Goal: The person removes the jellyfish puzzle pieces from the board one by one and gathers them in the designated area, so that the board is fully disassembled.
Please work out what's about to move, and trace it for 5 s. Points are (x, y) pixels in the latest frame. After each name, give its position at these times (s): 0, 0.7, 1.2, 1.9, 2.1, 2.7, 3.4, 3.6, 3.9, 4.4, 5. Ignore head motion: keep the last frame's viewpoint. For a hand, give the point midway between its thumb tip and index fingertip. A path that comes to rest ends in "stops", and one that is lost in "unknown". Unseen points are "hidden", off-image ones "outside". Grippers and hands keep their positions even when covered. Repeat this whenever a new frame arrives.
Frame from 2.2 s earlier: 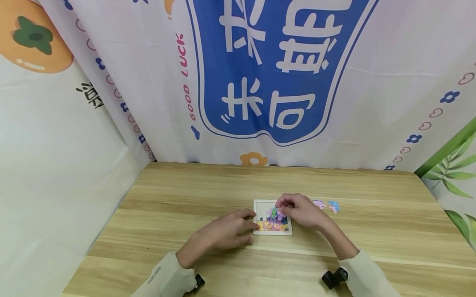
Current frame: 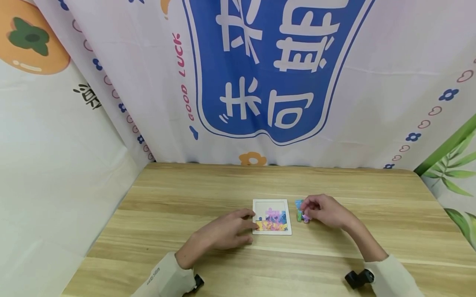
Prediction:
right hand: (296, 212) (297, 213) (296, 216) (291, 210) (291, 208) (272, 211) (264, 215) (264, 215) (263, 216) (263, 214) (262, 210)

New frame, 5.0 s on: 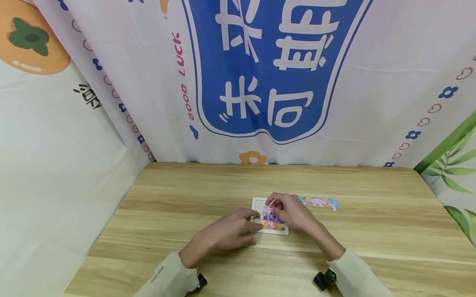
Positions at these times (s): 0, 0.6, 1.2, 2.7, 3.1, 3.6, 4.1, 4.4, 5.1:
pink and purple puzzle piece: (268, 211) (270, 211) (295, 211) (322, 216) stops
right hand: (263, 208) (265, 208) (290, 205) (315, 211) (313, 214) (314, 214) (320, 204) (309, 207) (281, 214)

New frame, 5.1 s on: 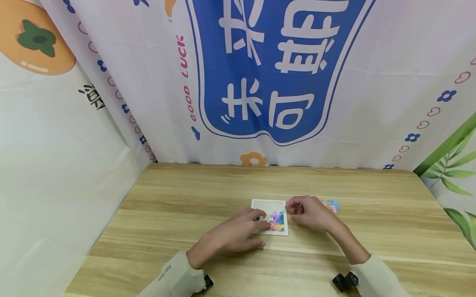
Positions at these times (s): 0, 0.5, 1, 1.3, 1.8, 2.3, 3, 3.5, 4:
blue and pink puzzle piece: (277, 217) (277, 217) (277, 218) (277, 217) (277, 216) (278, 216) (282, 216) (295, 216) (313, 216)
right hand: (282, 214) (275, 215) (273, 217) (274, 216) (273, 213) (273, 212) (276, 211) (288, 212) (307, 213)

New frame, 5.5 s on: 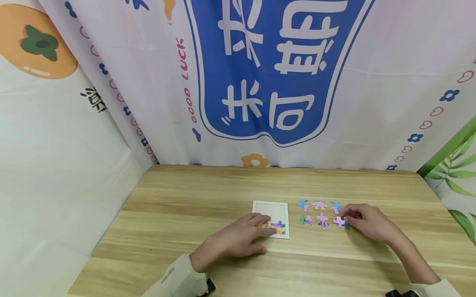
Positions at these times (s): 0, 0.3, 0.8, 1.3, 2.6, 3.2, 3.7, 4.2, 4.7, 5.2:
right hand: (335, 218) (333, 218) (333, 221) (333, 221) (279, 220) (268, 223) (259, 221) (255, 225) (254, 224) (253, 220)

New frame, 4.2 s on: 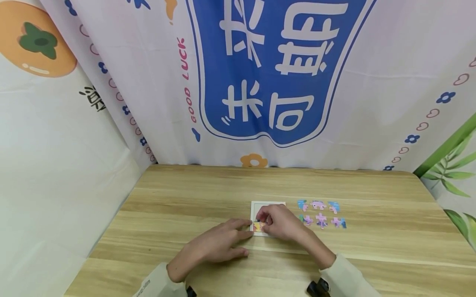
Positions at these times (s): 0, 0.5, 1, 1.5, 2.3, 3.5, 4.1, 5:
yellow puzzle piece with blue tab: (258, 226) (258, 226) (258, 225) (258, 229) (280, 234) (308, 238) stops
right hand: (254, 225) (254, 224) (253, 220) (254, 222) (274, 227) (300, 231) stops

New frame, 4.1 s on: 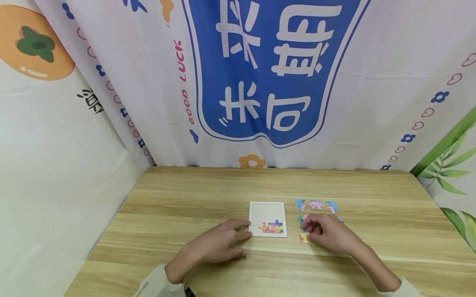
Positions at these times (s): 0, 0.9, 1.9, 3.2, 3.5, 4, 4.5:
right hand: (297, 233) (296, 233) (273, 224) (263, 226) stops

